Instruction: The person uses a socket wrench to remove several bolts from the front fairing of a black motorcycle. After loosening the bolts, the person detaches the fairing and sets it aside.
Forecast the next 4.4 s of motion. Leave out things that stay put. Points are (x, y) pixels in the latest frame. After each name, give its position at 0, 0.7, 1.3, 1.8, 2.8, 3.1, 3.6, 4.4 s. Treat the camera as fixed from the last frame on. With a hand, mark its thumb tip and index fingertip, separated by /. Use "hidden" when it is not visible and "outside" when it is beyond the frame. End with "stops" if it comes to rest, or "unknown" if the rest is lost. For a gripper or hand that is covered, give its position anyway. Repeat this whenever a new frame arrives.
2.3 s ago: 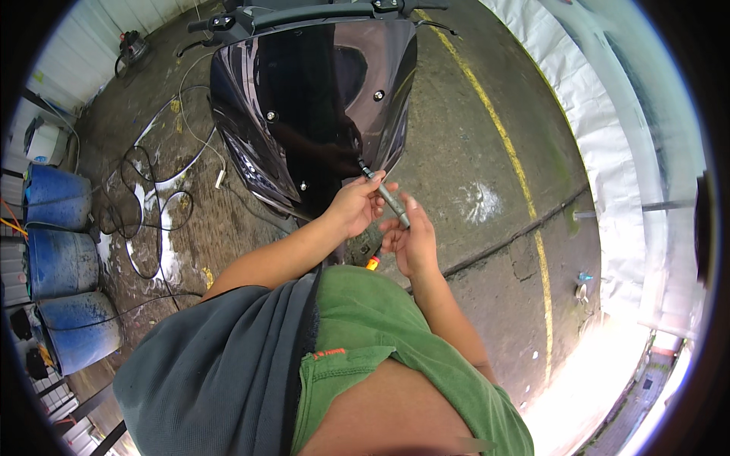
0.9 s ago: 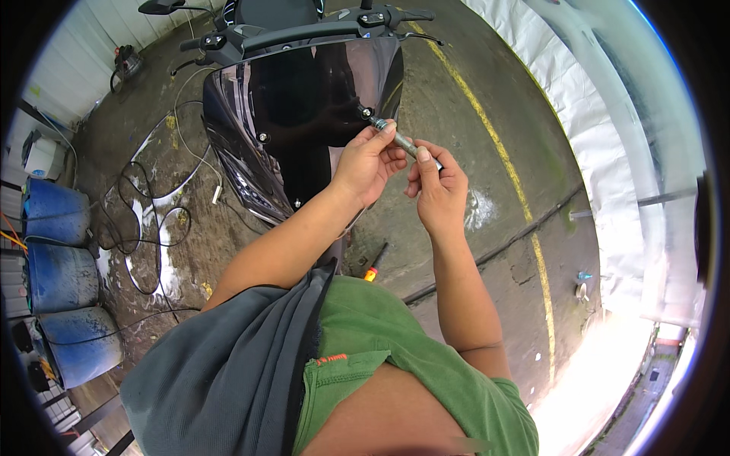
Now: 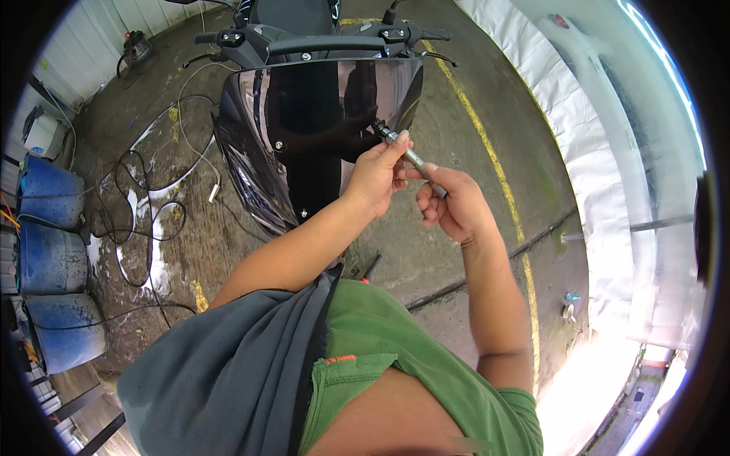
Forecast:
silver socket wrench: (413, 158) (440, 160) (441, 165) (429, 166) (415, 160) (429, 156) (455, 150) (423, 171)
left hand: (401, 134)/(411, 148) (425, 176)/(432, 166) (436, 170)/(433, 162) (413, 176)/(414, 169) (384, 179)/(408, 141) (414, 169)/(445, 139) (416, 198)/(403, 186) (398, 178)/(415, 171)
right hand: (432, 165)/(412, 170) (439, 158)/(440, 159) (451, 157)/(452, 155) (442, 162)/(446, 150) (418, 165)/(431, 188) (429, 174)/(439, 186) (452, 153)/(453, 159) (430, 156)/(419, 175)

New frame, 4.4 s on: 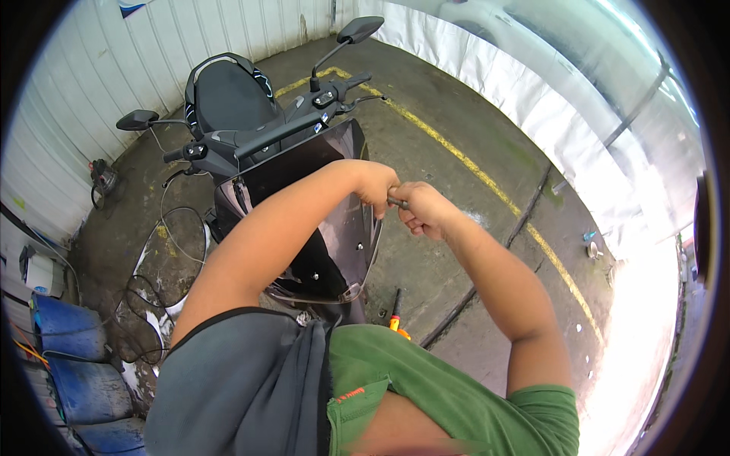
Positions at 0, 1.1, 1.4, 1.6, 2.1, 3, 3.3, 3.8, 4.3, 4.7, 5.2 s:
silver socket wrench: (395, 202) (418, 213) (441, 225) (440, 225) (437, 224) hidden hidden hidden (404, 212) (370, 191) hidden
left hand: (377, 217)/(389, 205) (214, 241)/(217, 225) (211, 260)/(213, 248) (207, 255)/(209, 244) (207, 255)/(208, 244) (203, 260)/(207, 250) (204, 260)/(208, 249) (208, 256)/(211, 243) (209, 262)/(211, 252) (283, 277)/(291, 266) (370, 223)/(407, 172)
right hand: (394, 187)/(392, 206) (408, 207)/(418, 221) (412, 235)/(415, 234) (413, 235)/(416, 231) (421, 222)/(419, 220) (468, 212)/(449, 202) (466, 205)/(447, 198) (467, 204)/(445, 199) (462, 217)/(438, 222) (433, 192)/(411, 212) (413, 194)/(399, 213)

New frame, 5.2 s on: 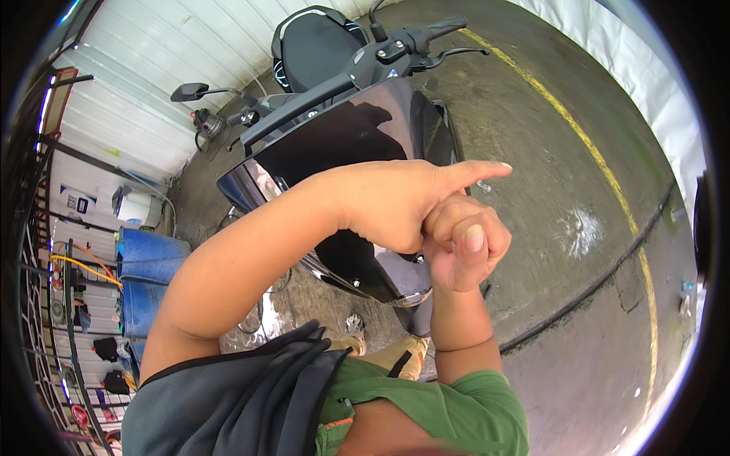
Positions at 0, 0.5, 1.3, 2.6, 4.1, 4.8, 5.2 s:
silver socket wrench: hidden hidden (481, 230) (486, 220) (471, 202) (471, 194) (465, 198)
left hand: (420, 246)/(497, 174) (460, 241)/(470, 158) (449, 251)/(458, 233) (483, 218)/(475, 206) (483, 196)/(482, 179) (436, 196)/(450, 186) (441, 195)/(448, 183)
right hand: (478, 233)/(462, 245) (447, 260)/(455, 252) (474, 254)/(479, 257) (479, 249)/(490, 257) (471, 227)/(482, 214) (469, 215)/(491, 213) (467, 204)/(477, 210)

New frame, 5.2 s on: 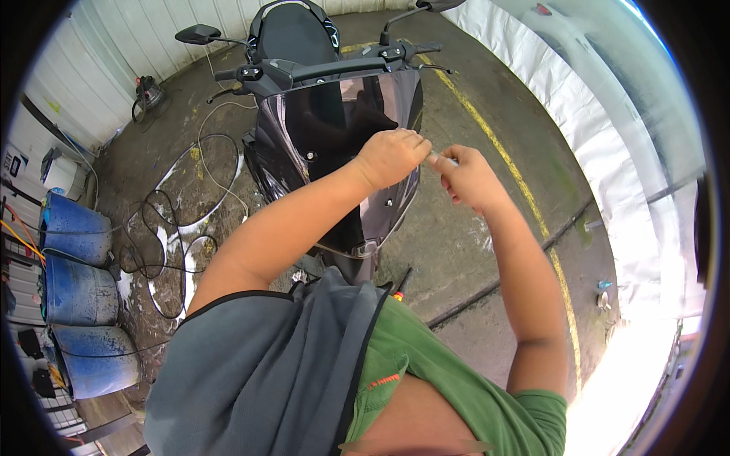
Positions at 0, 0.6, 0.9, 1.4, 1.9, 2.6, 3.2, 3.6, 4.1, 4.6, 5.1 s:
silver socket wrench: (433, 157) (425, 149) (434, 158) (432, 156) (428, 153) (425, 152) (425, 149) (420, 156) (419, 159) (419, 157) (426, 157)
left hand: (414, 155)/(421, 147) (334, 271)/(338, 258) (286, 241)/(291, 230) (258, 213)/(264, 202) (103, 360)/(113, 339) (54, 219)/(50, 178) (400, 145)/(419, 138) (393, 149)/(399, 144) (394, 155)/(400, 148) (396, 156)/(402, 149) (402, 157)/(403, 149)
right hand: (437, 159)/(441, 166) (442, 170)/(438, 153) (451, 157)/(442, 159) (440, 173)/(443, 157) (440, 166)/(434, 149) (435, 165)/(432, 155) (427, 154)/(431, 147) (457, 156)/(442, 151) (466, 162)/(444, 163) (464, 158)/(443, 163) (468, 168)/(454, 166)

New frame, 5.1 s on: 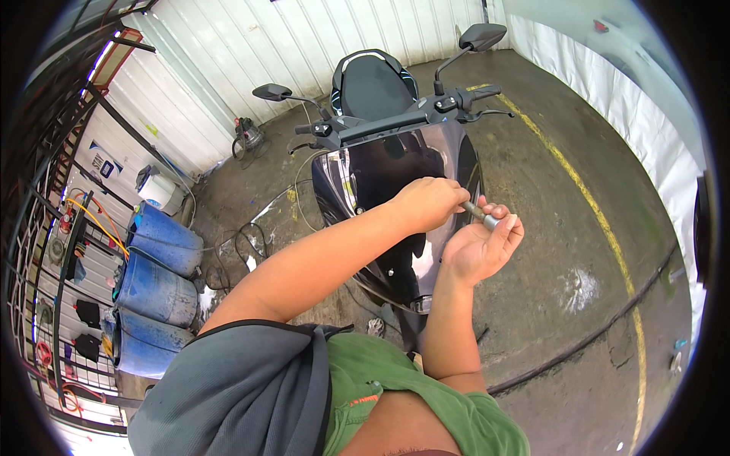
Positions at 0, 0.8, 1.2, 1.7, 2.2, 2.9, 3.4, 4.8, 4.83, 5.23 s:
silver socket wrench: (477, 212) (476, 204) (478, 203) (486, 204) (505, 224) (509, 228) (499, 228) (504, 229) (504, 230) (500, 222)
left hand: (457, 212)/(459, 203) (468, 210)/(465, 203) (472, 209)/(470, 201) (477, 212)/(477, 206) (489, 220)/(491, 218) (486, 220)/(488, 218) (480, 224)/(484, 219) (501, 232)/(504, 223) (494, 233)/(503, 224) (496, 224)/(493, 218)
right hand: (517, 222)/(503, 221) (523, 192)/(511, 193) (517, 206)/(504, 204) (513, 198)/(503, 207) (502, 232)/(501, 243) (506, 235)/(512, 237) (499, 229)/(500, 245) (494, 219)/(500, 231) (494, 219)/(500, 230) (491, 224)/(501, 223)

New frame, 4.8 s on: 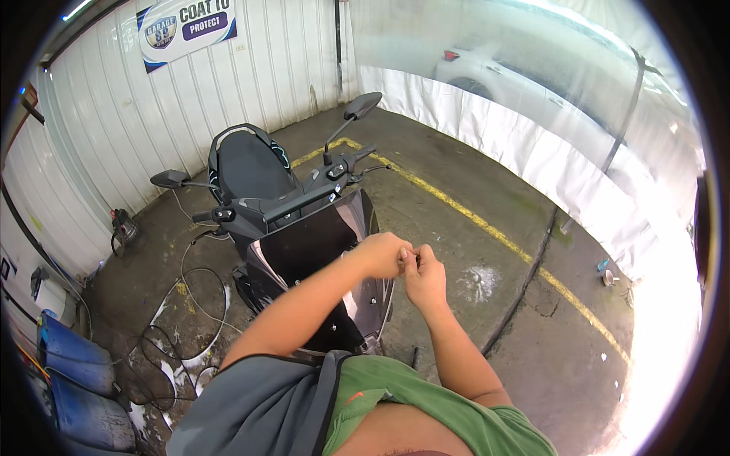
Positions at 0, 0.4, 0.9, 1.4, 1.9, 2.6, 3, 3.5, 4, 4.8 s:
silver socket wrench: (413, 254) (407, 250) (409, 247) (413, 241) (414, 253) (409, 251) (406, 249) (405, 248) (382, 249) (390, 246)
left hand: (405, 260)/(408, 251) (403, 253)/(398, 250) (400, 263)/(402, 250) (411, 243)/(408, 240) (408, 259)/(408, 252) (400, 265)/(396, 261) (402, 252)/(405, 242) (390, 257)/(395, 245) (376, 281)/(377, 269) (323, 357)/(324, 352)

